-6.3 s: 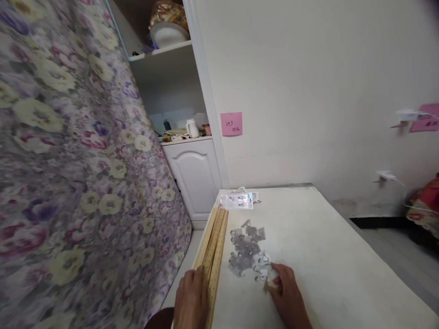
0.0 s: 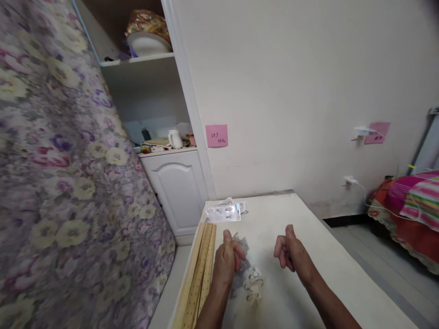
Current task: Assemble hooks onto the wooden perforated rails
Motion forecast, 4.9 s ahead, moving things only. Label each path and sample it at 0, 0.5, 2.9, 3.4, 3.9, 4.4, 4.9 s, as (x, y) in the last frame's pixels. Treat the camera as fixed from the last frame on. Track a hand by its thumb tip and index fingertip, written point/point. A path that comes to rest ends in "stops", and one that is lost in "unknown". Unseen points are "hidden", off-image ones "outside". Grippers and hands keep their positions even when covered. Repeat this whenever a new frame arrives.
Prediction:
perforated wooden rail: (199, 272) (199, 272) (301, 325) (303, 323) (299, 323) stops
left hand: (226, 232)/(245, 261) (225, 233)/(244, 261) outside/(232, 328) outside/(233, 319) outside/(226, 318) outside/(218, 323) outside/(220, 324)
right hand: (288, 226)/(278, 257) (285, 226)/(276, 258) (360, 313)/(359, 310) (361, 313)/(363, 314) (362, 312)/(362, 305) (262, 306)/(256, 304) (265, 308)/(261, 313)

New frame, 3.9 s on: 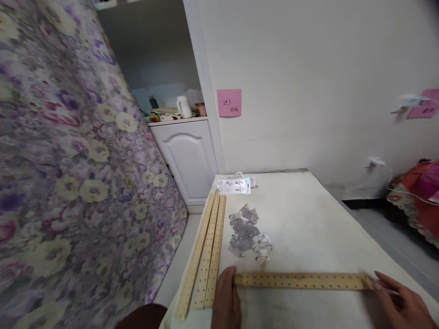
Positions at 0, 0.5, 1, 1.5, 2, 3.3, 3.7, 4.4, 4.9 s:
white hook with metal loop: hidden (261, 258) (259, 260) (258, 279) (252, 298) (253, 304) (252, 303) (237, 274) (237, 274)
left hand: (232, 289)/(233, 270) (225, 294)/(226, 273) (226, 293)/(227, 274) (239, 290)/(242, 288) (252, 296)/(253, 309) (250, 292)/(249, 304) (245, 292)/(245, 298) (237, 291)/(238, 287) (239, 288)/(239, 279)
right hand: (372, 278)/(371, 273) (268, 264)/(262, 262) (271, 266)/(267, 269) (270, 283)/(264, 287) (264, 306)/(256, 309) (255, 295)/(261, 302) (256, 292)/(259, 296) (245, 267)/(243, 269) (247, 267)/(245, 270)

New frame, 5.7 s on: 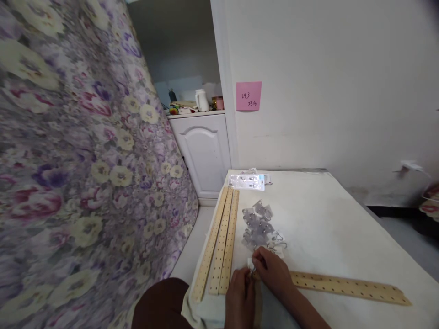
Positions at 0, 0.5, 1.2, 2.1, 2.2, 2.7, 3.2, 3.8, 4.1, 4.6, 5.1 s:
white hook with metal loop: hidden hidden hidden (279, 241) (279, 241) (279, 241) (278, 238) (278, 238) (282, 240) (280, 260) (285, 274)
left hand: (253, 278)/(254, 270) (252, 276)/(252, 266) (252, 278)/(254, 270) (252, 278)/(247, 266) (252, 278)/(244, 264) (249, 280)/(239, 264) (250, 282)/(244, 267) (252, 285)/(247, 270) (252, 285)/(247, 269) (280, 273)/(278, 266) (285, 278)/(284, 285)
right hand: (257, 261)/(256, 263) (256, 265)/(256, 264) (255, 265)/(256, 264) (291, 284)/(284, 273) (291, 285)/(284, 273) (289, 261)/(284, 256) (287, 243)/(285, 244) (288, 244)/(286, 246) (288, 248)/(290, 252) (285, 270)/(288, 273) (290, 286)/(291, 288)

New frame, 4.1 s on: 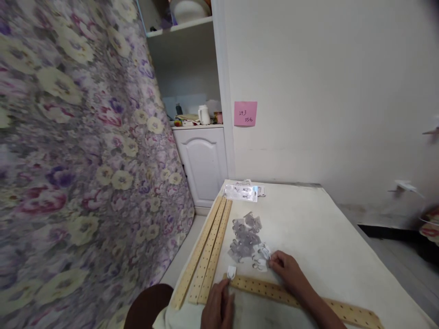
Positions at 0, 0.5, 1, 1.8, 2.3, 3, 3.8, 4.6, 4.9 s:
white hook with metal loop: (265, 253) (260, 273) (263, 288) (257, 283) (254, 281) stops
left hand: (231, 296)/(228, 281) (257, 285)/(259, 280) (262, 291)/(262, 300) (253, 300)/(254, 309) (249, 300)/(254, 304) (252, 298)/(255, 307) stops
right hand: (270, 262)/(273, 267) (263, 284)/(267, 287) (268, 302)/(268, 304) (260, 278)/(259, 280) (258, 273)/(256, 276) (259, 273)/(256, 278) (258, 279)/(255, 276) stops

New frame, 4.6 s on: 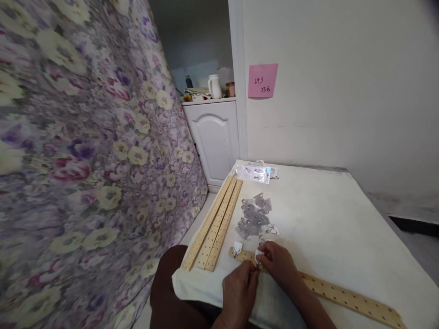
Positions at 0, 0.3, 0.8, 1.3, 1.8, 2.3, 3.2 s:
right hand: (261, 256)/(260, 252) (261, 256)/(260, 255) (261, 256)/(259, 251) (285, 261)/(282, 256) (269, 261)/(262, 255) (266, 262)/(262, 253) (259, 258)/(260, 255)

